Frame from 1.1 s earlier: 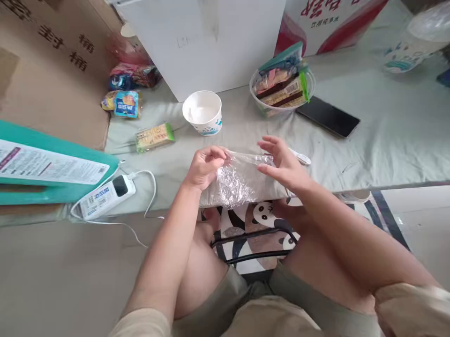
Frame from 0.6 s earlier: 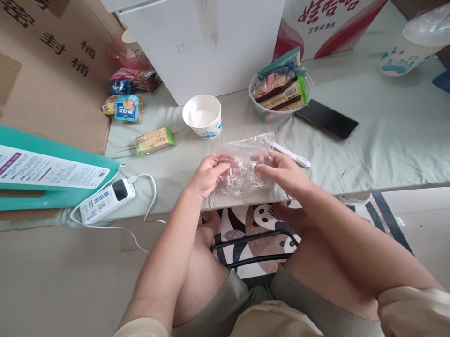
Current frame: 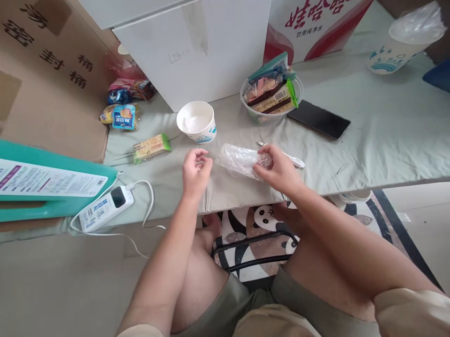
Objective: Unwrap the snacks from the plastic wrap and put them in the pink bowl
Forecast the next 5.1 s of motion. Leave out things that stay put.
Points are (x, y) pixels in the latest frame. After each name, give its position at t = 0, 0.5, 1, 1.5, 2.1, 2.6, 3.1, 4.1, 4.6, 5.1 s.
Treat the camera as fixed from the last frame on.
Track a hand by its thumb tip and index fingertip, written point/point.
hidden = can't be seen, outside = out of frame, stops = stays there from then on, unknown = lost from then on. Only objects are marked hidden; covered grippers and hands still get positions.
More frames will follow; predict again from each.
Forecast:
clear plastic wrap: (241, 160) (249, 165) (240, 173) (239, 178) (239, 178) (176, 128) hidden hidden hidden hidden
clear plastic bowl of snacks: (271, 95) (271, 95) (271, 95) (271, 95) (271, 95) (271, 95) (271, 95) (300, 64) (372, 52) (397, 38)
paper cup stuffed with plastic wrap: (399, 43) (399, 43) (399, 43) (399, 43) (399, 43) (399, 43) (399, 43) (399, 43) (408, 9) outside
left hand: (210, 160)/(208, 158) (247, 167)/(247, 162) (242, 174)/(238, 173) (244, 176)/(237, 176) (242, 179)/(236, 179) (180, 132)/(176, 133) (201, 127)/(204, 126) (293, 94)/(297, 51) (350, 80)/(374, 37) (377, 67)/(412, 11)
right hand: (254, 166)/(256, 157) (252, 167)/(253, 159) (244, 175)/(247, 155) (244, 171)/(246, 162) (243, 173)/(245, 160) (246, 164)/(245, 162) (264, 148)/(259, 148) (358, 95)/(348, 95) unknown

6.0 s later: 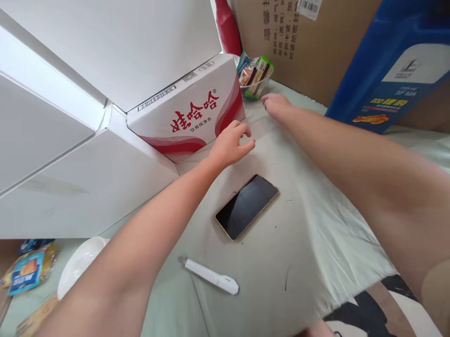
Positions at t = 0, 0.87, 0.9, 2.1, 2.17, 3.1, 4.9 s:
wide white paper bowl with blue print: (81, 264) (94, 278) (94, 279) (132, 290) stops
green-edged cracker packet: (37, 318) (37, 318) (37, 318) (59, 319) (37, 330) outside outside
clear plastic wrap: (42, 336) (42, 336) (42, 336) hidden hidden outside outside
white utility knife: (210, 275) (210, 275) (210, 275) hidden hidden outside hidden
left hand: (249, 143)/(249, 141) (85, 317)/(80, 303) (87, 317)/(82, 302) (59, 331)/(64, 302) (44, 334)/(49, 308) outside outside/(58, 324)

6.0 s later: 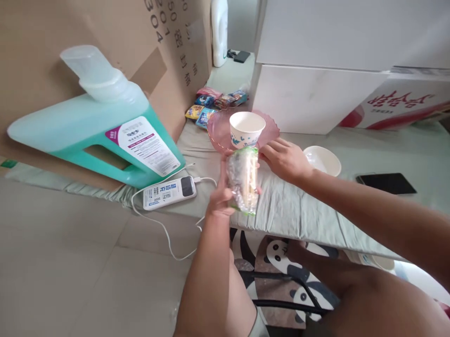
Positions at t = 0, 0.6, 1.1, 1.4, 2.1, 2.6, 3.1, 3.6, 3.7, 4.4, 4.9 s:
green-edged cracker packet: (244, 180) (299, 192) (319, 194) (317, 205) (312, 206) (315, 194) (312, 187) (324, 194) (319, 196) (300, 185) (319, 213)
clear plastic wrap: (243, 182) (293, 193) (310, 195) (307, 205) (303, 205) (308, 194) (305, 188) (313, 192) (310, 192) (296, 183) (313, 211)
white utility knife: hidden (354, 198) (354, 198) (354, 198) (354, 198) (354, 198) (365, 194) (349, 209) (345, 210) (330, 236) (351, 200)
pink translucent bowl: (243, 132) (269, 140) stops
small white paper cup with blue print: (247, 130) (290, 140) (290, 140) (280, 140) (221, 142) stops
left hand: (239, 191)/(231, 147) (294, 203)/(282, 165) (312, 207)/(300, 174) (281, 156)/(287, 146) (228, 156)/(231, 148) (318, 206)/(289, 172) (314, 208)/(300, 176) (320, 210)/(305, 187) (313, 205)/(302, 190) (303, 201)/(282, 188) (311, 211)/(296, 197)
right hand: (262, 152)/(262, 156) (325, 202)/(322, 198) (311, 200)/(309, 186) (309, 200)/(306, 187) (304, 201)/(302, 187) unknown

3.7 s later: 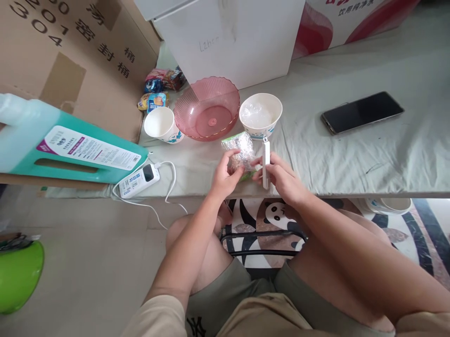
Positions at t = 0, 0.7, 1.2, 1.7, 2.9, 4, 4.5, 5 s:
green-edged cracker packet: (239, 155) (204, 150) (242, 171) (251, 175) (247, 170) (257, 168) (198, 80) (212, 121)
clear plastic wrap: (240, 154) (205, 150) (243, 172) (260, 164) (250, 178) (227, 160) (233, 180) (221, 169)
white utility knife: (266, 163) (237, 193) (294, 150) (308, 143) stops
left hand: (248, 166)/(240, 153) (212, 165)/(198, 158) (233, 173)/(232, 162) (251, 181)/(247, 148) (253, 168)/(245, 156) (207, 153)/(215, 159) (223, 161)/(229, 165) (198, 149)/(208, 157)
right hand: (263, 165)/(257, 165) (234, 181)/(243, 204) (296, 154)/(298, 150) (275, 145)/(274, 150) (272, 149)/(258, 151) (251, 174)/(254, 163) (203, 100)/(203, 88) (238, 156)/(241, 145)

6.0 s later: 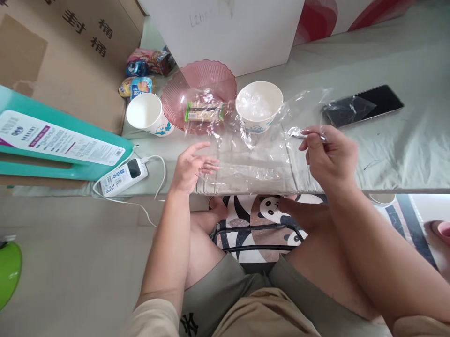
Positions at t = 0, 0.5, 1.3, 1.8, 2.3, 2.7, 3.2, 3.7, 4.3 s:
clear plastic wrap: (257, 140) (242, 173) (242, 181) (250, 174) (242, 160) (244, 183) (249, 166) (241, 175) (252, 174)
left hand: (208, 152)/(208, 149) (194, 152)/(190, 160) (204, 177)/(204, 156) (187, 147)/(212, 136) (228, 164)/(230, 159) (216, 159)/(225, 172) (232, 168)/(230, 161) (209, 160)/(214, 166) (250, 174)/(248, 161)
right hand: (309, 132)/(299, 137) (297, 147)/(299, 154) (297, 149)/(300, 131) (247, 179)/(255, 180) (259, 161)/(254, 154) (270, 153)/(260, 164) (256, 163)/(260, 160) (275, 157)/(267, 172) (249, 172)/(251, 155)

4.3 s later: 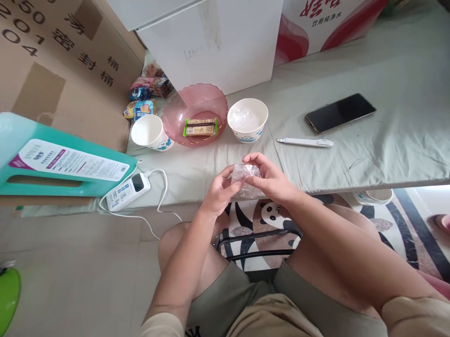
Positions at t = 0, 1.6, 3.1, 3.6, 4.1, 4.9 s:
clear plastic wrap: (245, 180) hidden hidden (244, 122) stops
white utility knife: (305, 142) (305, 142) (305, 142) (305, 142) (276, 154) (245, 160)
blue and yellow snack packet in plastic wrap: (143, 110) (143, 110) (199, 138) (221, 153) (226, 155) (228, 157)
left hand: (244, 180)/(242, 168) (209, 163)/(211, 166) (164, 159)/(195, 154) (218, 159)/(197, 142) (226, 161)/(211, 147) (224, 168)/(214, 148)
right hand: (242, 178)/(243, 162) (223, 110)/(239, 114) (175, 157)/(181, 117) (275, 146)/(270, 140) (266, 153)/(265, 152) (247, 162)/(242, 160)

